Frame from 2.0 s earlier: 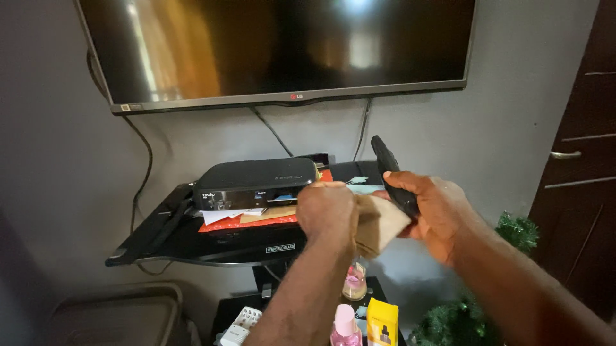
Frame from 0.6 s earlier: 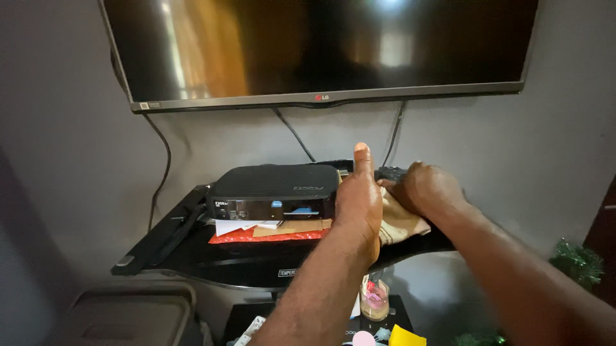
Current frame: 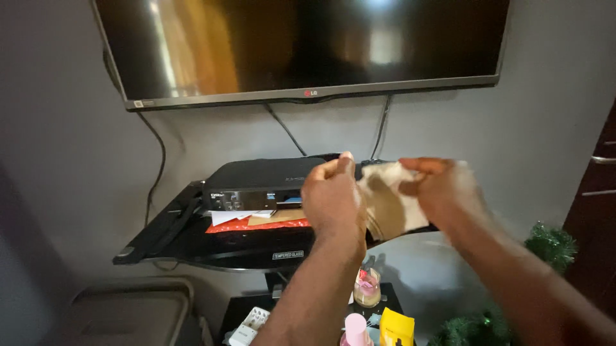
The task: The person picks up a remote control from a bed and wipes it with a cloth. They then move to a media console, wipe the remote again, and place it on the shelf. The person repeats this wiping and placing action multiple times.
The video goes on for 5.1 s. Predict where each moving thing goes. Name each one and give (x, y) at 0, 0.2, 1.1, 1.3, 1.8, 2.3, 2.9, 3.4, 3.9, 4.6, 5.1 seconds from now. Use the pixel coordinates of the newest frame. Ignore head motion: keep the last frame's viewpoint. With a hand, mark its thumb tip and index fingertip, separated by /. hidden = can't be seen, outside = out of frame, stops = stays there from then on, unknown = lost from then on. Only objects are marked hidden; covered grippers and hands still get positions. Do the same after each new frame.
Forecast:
beige cloth: (392, 199) (388, 185) (322, 212) (324, 199) (301, 151) (276, 151) (285, 149) (277, 149) (278, 146) (268, 149) (284, 151)
left hand: (347, 155)/(349, 168) (365, 176)/(356, 178) (286, 187)/(303, 183) (285, 176)/(314, 166) (275, 143)/(268, 143) (253, 155)/(254, 153) (264, 166)/(257, 167) (251, 158)/(252, 159) (242, 156)/(246, 159) (260, 147)/(254, 164) (274, 164)/(281, 170)
right hand: (403, 189)/(402, 168) (405, 170)/(403, 155) (361, 211)/(366, 193) (354, 201)/(356, 199) (323, 152)/(326, 136) (290, 168)/(288, 166) (284, 171)/(285, 160) (286, 173)/(281, 164) (279, 169)/(272, 158) (284, 162)/(286, 165) (303, 171)/(302, 170)

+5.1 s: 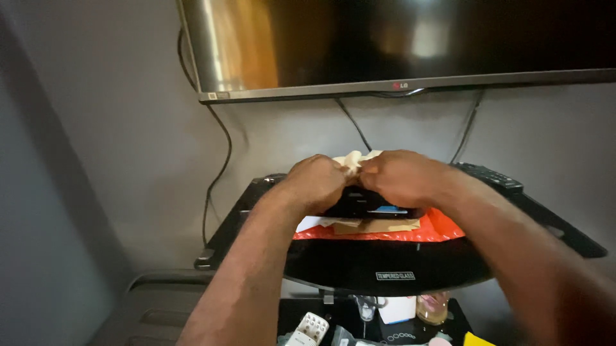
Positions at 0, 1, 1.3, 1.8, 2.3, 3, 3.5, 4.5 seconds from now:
beige cloth: (353, 161) (316, 164) (338, 166) (328, 201) (328, 215) (462, 249) (503, 258) (451, 285)
left hand: (344, 179)/(349, 185) (304, 179)/(303, 183) (319, 189)/(334, 181) (307, 212)/(320, 203) (303, 251)/(297, 245) (433, 302)/(428, 294) (520, 338)/(529, 314) (418, 275)/(412, 272)
right hand: (376, 187)/(372, 185) (328, 181)/(330, 189) (348, 187)/(346, 189) (361, 223)/(332, 208) (319, 255)/(310, 242) (452, 293)/(447, 280) (526, 296)/(512, 265) (467, 286)/(458, 258)

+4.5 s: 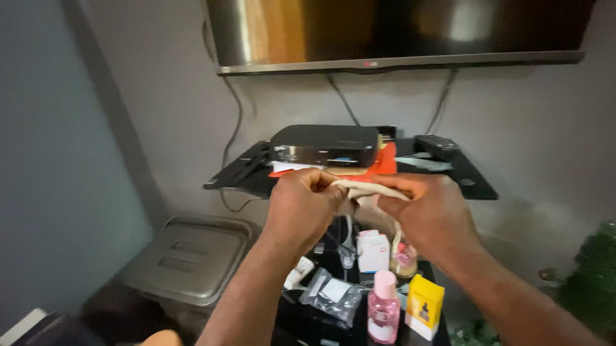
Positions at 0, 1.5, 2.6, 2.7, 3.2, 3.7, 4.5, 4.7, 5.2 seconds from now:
beige cloth: (366, 199) outside hidden hidden hidden hidden hidden hidden hidden
left hand: (341, 189)/(341, 190) outside unknown
right hand: (375, 200)/(377, 185) (234, 312)/(231, 304) unknown

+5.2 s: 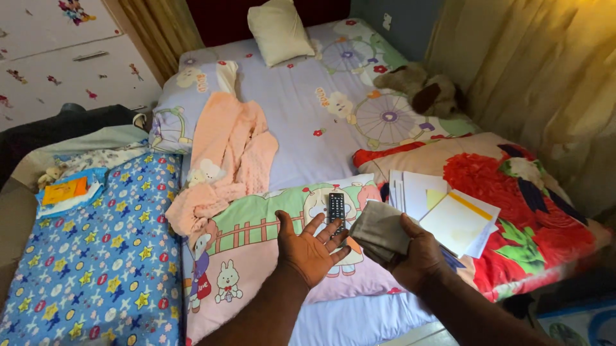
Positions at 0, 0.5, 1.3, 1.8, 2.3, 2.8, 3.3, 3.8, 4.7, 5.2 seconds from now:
beige cloth: (379, 232) (367, 221) (354, 222) (355, 222) (383, 176) (378, 157) (397, 148) (370, 182) (358, 177) (382, 159)
slim black TV remote: (337, 215) (337, 215) (340, 216) (342, 213) (350, 188) (379, 206) (385, 191) (376, 194) (365, 193) (370, 198)
left hand: (276, 211)/(325, 215) (285, 208)/(318, 213) (317, 199)/(332, 214) (335, 208)/(342, 213) (335, 174)/(354, 181) (355, 153)/(380, 172) (364, 157)/(394, 182) (346, 163)/(374, 182) (331, 161)/(363, 179) (360, 163)/(376, 181)
right hand: (404, 214)/(381, 215) (386, 207)/(368, 208) (367, 209)/(356, 212) (368, 208)/(358, 213) (392, 166)/(381, 174) (373, 170)/(381, 162) (394, 142)/(398, 147) (370, 184)/(378, 192) (363, 187)/(362, 188) (396, 158)/(383, 162)

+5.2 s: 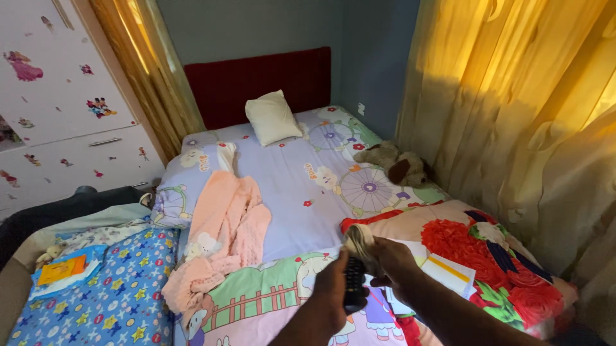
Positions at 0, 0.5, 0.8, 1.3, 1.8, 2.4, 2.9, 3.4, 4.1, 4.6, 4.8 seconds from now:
beige cloth: (360, 244) (365, 241) (369, 247) (330, 266) (321, 286) (336, 280) (327, 280) (334, 270) (362, 254) (352, 270) (337, 281)
slim black TV remote: (354, 279) (354, 281) (352, 287) (323, 268) (289, 266) (310, 267) (317, 262) (326, 260) (352, 288) (343, 288) (325, 273)
left hand: (341, 249)/(357, 265) (361, 250)/(367, 272) (366, 264)/(369, 278) (308, 247)/(333, 260) (292, 248)/(308, 262) (286, 248)/(311, 254) (293, 240)/(338, 262) (305, 240)/(359, 259) (330, 250)/(365, 279) (335, 247)/(338, 276) (319, 246)/(313, 269)
right hand: (372, 244)/(361, 247) (374, 238)/(360, 249) (377, 241)/(365, 249) (330, 271)/(321, 282) (325, 291)/(318, 303) (339, 299)/(336, 290) (328, 290)/(329, 289) (331, 279)/(329, 279) (366, 252)/(361, 251) (353, 270)/(343, 268) (339, 282)/(326, 284)

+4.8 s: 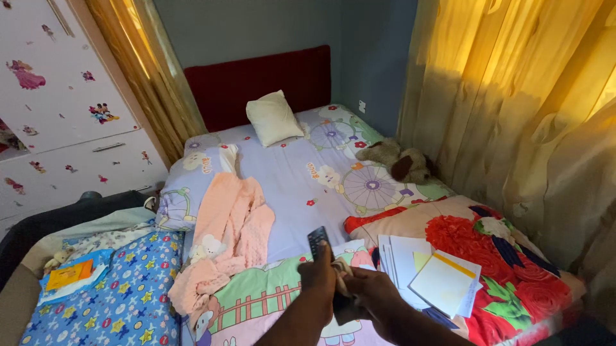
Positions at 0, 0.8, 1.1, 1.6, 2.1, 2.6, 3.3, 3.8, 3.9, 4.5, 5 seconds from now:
beige cloth: (343, 277) (356, 244) (341, 251) (335, 266) (331, 265) (346, 264) (350, 261) (365, 254) (364, 258) (372, 253) (378, 250)
slim black TV remote: (330, 269) (354, 282) (348, 277) (324, 262) (318, 257) (328, 253) (335, 251) (374, 289) (375, 292) (361, 245) (370, 264)
left hand: (323, 243)/(318, 266) (346, 249)/(371, 273) (335, 246)/(362, 265) (300, 235)/(326, 241) (297, 235)/(317, 240) (310, 241)/(332, 245) (309, 234)/(353, 256) (347, 241)/(374, 265) (346, 242)/(377, 267) (340, 237)/(375, 255) (362, 242)/(379, 256)
right hand: (345, 278)/(332, 280) (359, 244)/(352, 238) (346, 257)/(345, 245) (339, 272)/(326, 267) (333, 266)/(326, 254) (349, 269)/(339, 253) (342, 286)/(337, 275) (372, 254)/(366, 238) (370, 259)/(363, 247) (362, 271)/(360, 263) (380, 258)/(367, 253)

